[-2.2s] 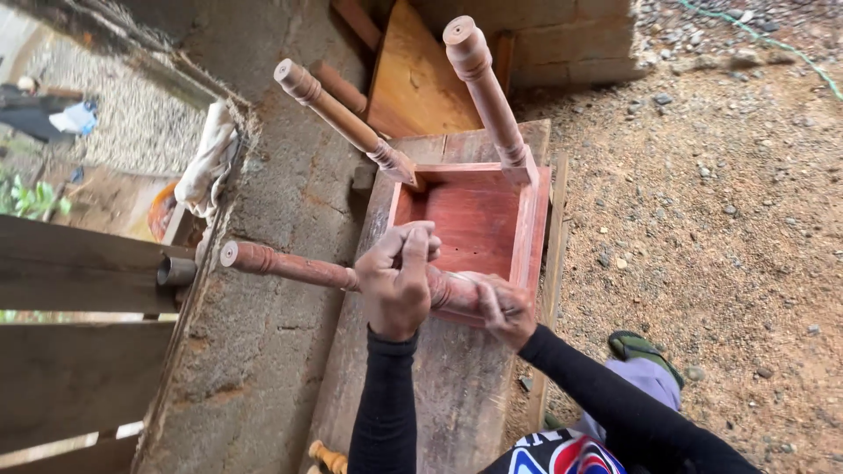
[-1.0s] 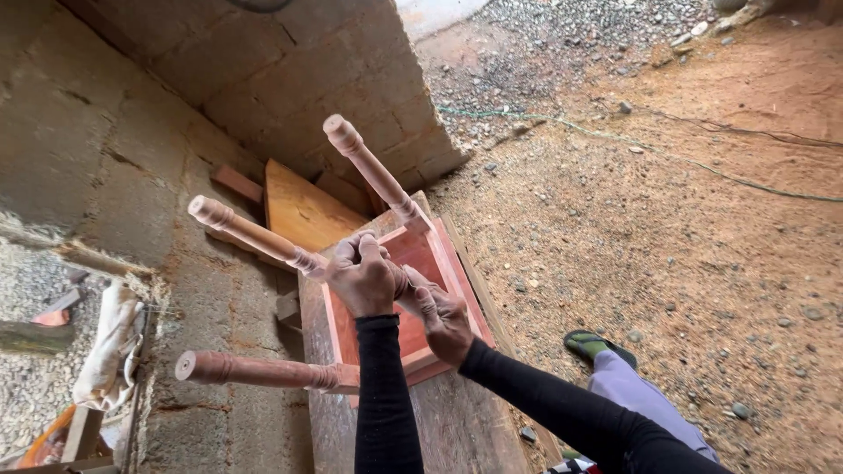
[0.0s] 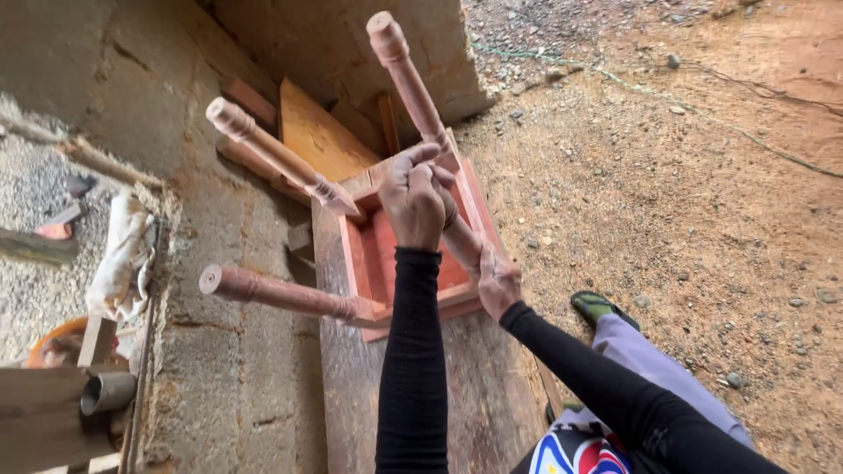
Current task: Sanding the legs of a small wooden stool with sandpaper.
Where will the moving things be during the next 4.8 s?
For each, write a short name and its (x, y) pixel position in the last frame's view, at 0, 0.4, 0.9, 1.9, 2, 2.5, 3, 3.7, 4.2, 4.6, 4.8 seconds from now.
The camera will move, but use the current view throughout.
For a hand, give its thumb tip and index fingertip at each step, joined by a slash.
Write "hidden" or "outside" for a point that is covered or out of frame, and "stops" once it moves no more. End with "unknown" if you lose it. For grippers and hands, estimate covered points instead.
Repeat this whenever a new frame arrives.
small reddish wooden stool: (408, 244) (413, 237) (427, 246) (454, 222) (449, 221) (449, 197) (458, 202) (452, 198) (454, 199) (443, 208) (445, 206)
left hand: (422, 172)/(439, 156) (423, 179)/(441, 161) (426, 185)/(443, 170) (447, 197)/(448, 203) (447, 195)/(448, 201) (448, 148)/(453, 153) (438, 122)/(453, 130) (434, 132)/(450, 134) stops
right hand: (485, 256)/(481, 242) (490, 261)/(485, 249) (477, 249)/(469, 225) (478, 252)/(470, 228) (480, 250)/(471, 225) (494, 190)/(471, 175) (484, 217)/(481, 200) (493, 212)/(489, 202) (493, 209)/(489, 196) (490, 187)/(479, 181) (482, 173)/(463, 180)

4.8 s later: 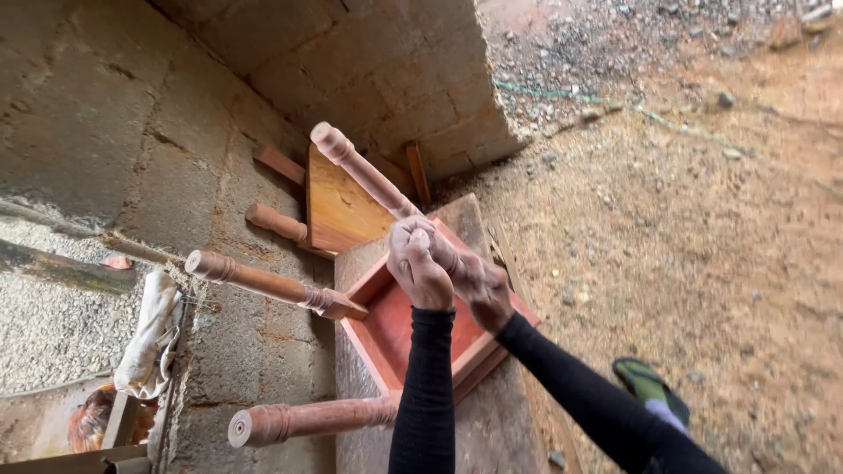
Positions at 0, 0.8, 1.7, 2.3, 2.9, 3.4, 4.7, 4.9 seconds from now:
small reddish wooden stool: (421, 313) (409, 299) (449, 277) (434, 346) (471, 351) (498, 327) (491, 300) (491, 293)
folded gray sandpaper: hidden hidden hidden (559, 342) (498, 317) (526, 326) (515, 305) (515, 302)
left hand: (416, 239)/(429, 236) (419, 226)/(431, 225) (427, 251)/(425, 245) (569, 334)/(539, 328) (507, 320)/(478, 305) (527, 325)/(516, 320) (518, 288)/(502, 314) (505, 270)/(493, 292)
right hand: (472, 263)/(456, 266) (463, 241)/(447, 252) (480, 274)/(475, 283) (551, 319)/(547, 332) (445, 313)/(408, 315) (467, 307)/(446, 330) (463, 310)/(439, 335) (469, 313)/(434, 330)

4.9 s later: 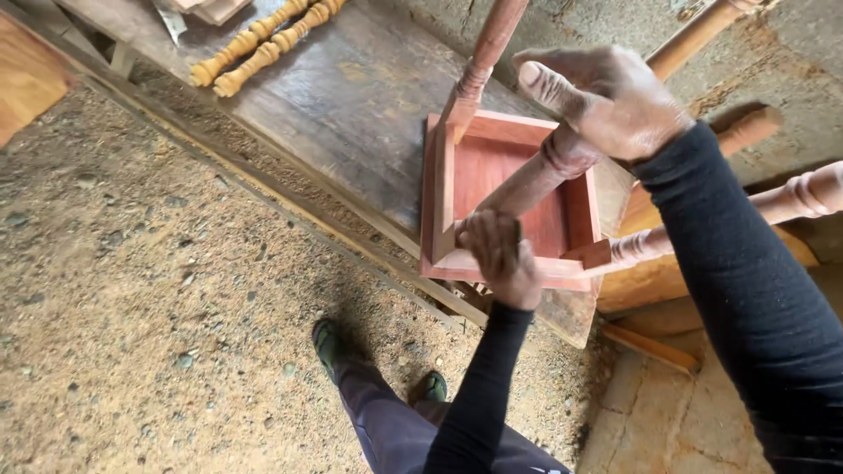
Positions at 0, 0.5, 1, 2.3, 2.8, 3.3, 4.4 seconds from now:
small reddish wooden stool: (514, 191) (505, 203) (562, 224) (721, 282) (729, 253) (739, 214) (502, 117)
folded gray sandpaper: (481, 221) (488, 220) (569, 156) hidden hidden hidden (591, 33)
left hand: (523, 245)/(507, 212) (493, 231)/(489, 197) (565, 155)/(581, 186) (658, 363)/(640, 381) unknown
right hand: (528, 82)/(528, 62) (603, 38)/(540, 54) (652, 73)/(606, 41) (831, 83)/outside unknown

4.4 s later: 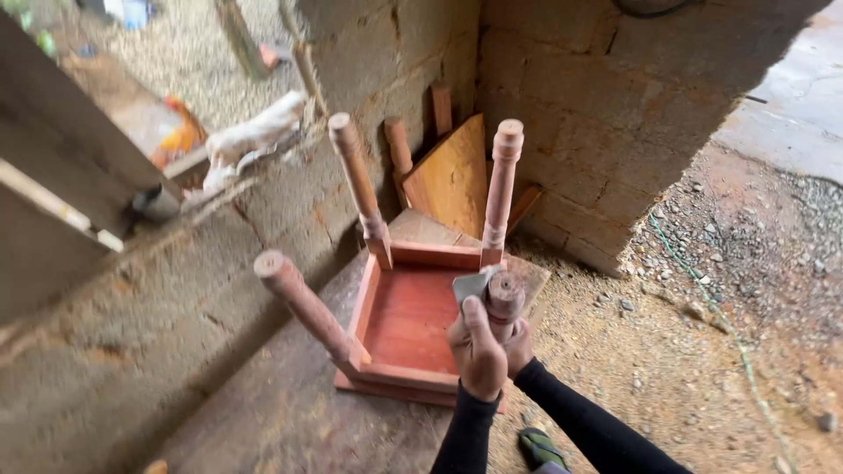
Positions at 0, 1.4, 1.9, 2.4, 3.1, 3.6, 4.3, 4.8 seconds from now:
small reddish wooden stool: (421, 313) (513, 273) (569, 281) (488, 310) (399, 308) stops
folded gray sandpaper: (470, 288) (464, 279) (616, 364) (537, 280) (524, 283) (517, 276) (507, 293) (520, 275)
left hand: (471, 290)/(497, 286) (470, 290)/(474, 280) (637, 365)/(617, 360) (513, 315)/(502, 302) (517, 310)/(498, 297) (515, 321)/(496, 309) (510, 323)/(487, 313) (512, 317)/(489, 309)
right hand: (479, 330)/(490, 304) (490, 305)/(501, 287) (616, 343)/(563, 336) (530, 275)/(501, 270) (516, 268)/(496, 248) (517, 264)/(493, 248) (496, 287)/(493, 253) (523, 264)/(497, 244)

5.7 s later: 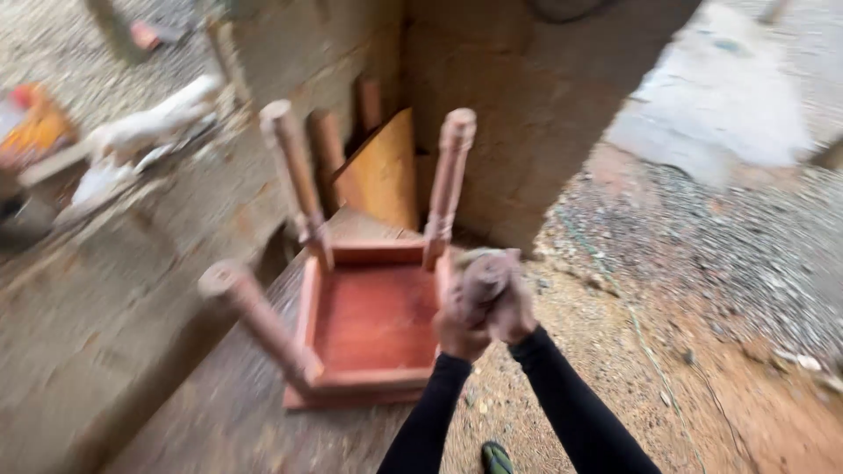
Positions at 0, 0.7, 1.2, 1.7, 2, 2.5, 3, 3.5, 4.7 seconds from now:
small reddish wooden stool: (375, 316) (385, 314) (359, 322) (352, 337) (354, 372) (357, 393) (362, 394) (369, 388) (413, 354)
folded gray sandpaper: (485, 258) (482, 257) (509, 313) (498, 416) (433, 387) (435, 397) (433, 388) (439, 391) (474, 388)
left hand: (491, 309)/(476, 294) (487, 302)/(463, 285) (483, 311)/(450, 288) (481, 417)/(492, 408) (427, 389)/(429, 381) (433, 397)/(434, 391) (438, 392)/(433, 370) (442, 397)/(435, 376) (477, 390)/(464, 368)
right hand: (512, 262)/(481, 257) (497, 274)/(474, 260) (521, 309)/(515, 291) (507, 392)/(494, 382) (452, 354)/(455, 315) (433, 359)/(439, 339) (433, 363)/(439, 342) (439, 360)/(443, 351) (471, 364)/(476, 360)

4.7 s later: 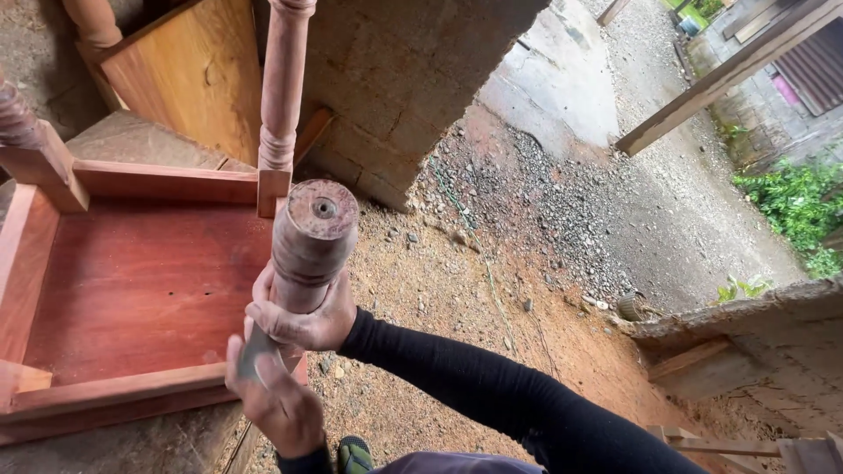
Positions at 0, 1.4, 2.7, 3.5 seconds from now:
small reddish wooden stool: (151, 283) (80, 264) (135, 257) (157, 258)
folded gray sandpaper: (257, 353) (239, 281) (240, 342) (235, 330)
left hand: (257, 357)/(251, 317) (238, 312)/(251, 290) (267, 337)/(236, 309) (243, 358)/(230, 326)
right hand: (255, 312)/(266, 306) (231, 282)/(242, 265) (226, 287)/(238, 286) (232, 295)/(245, 276)

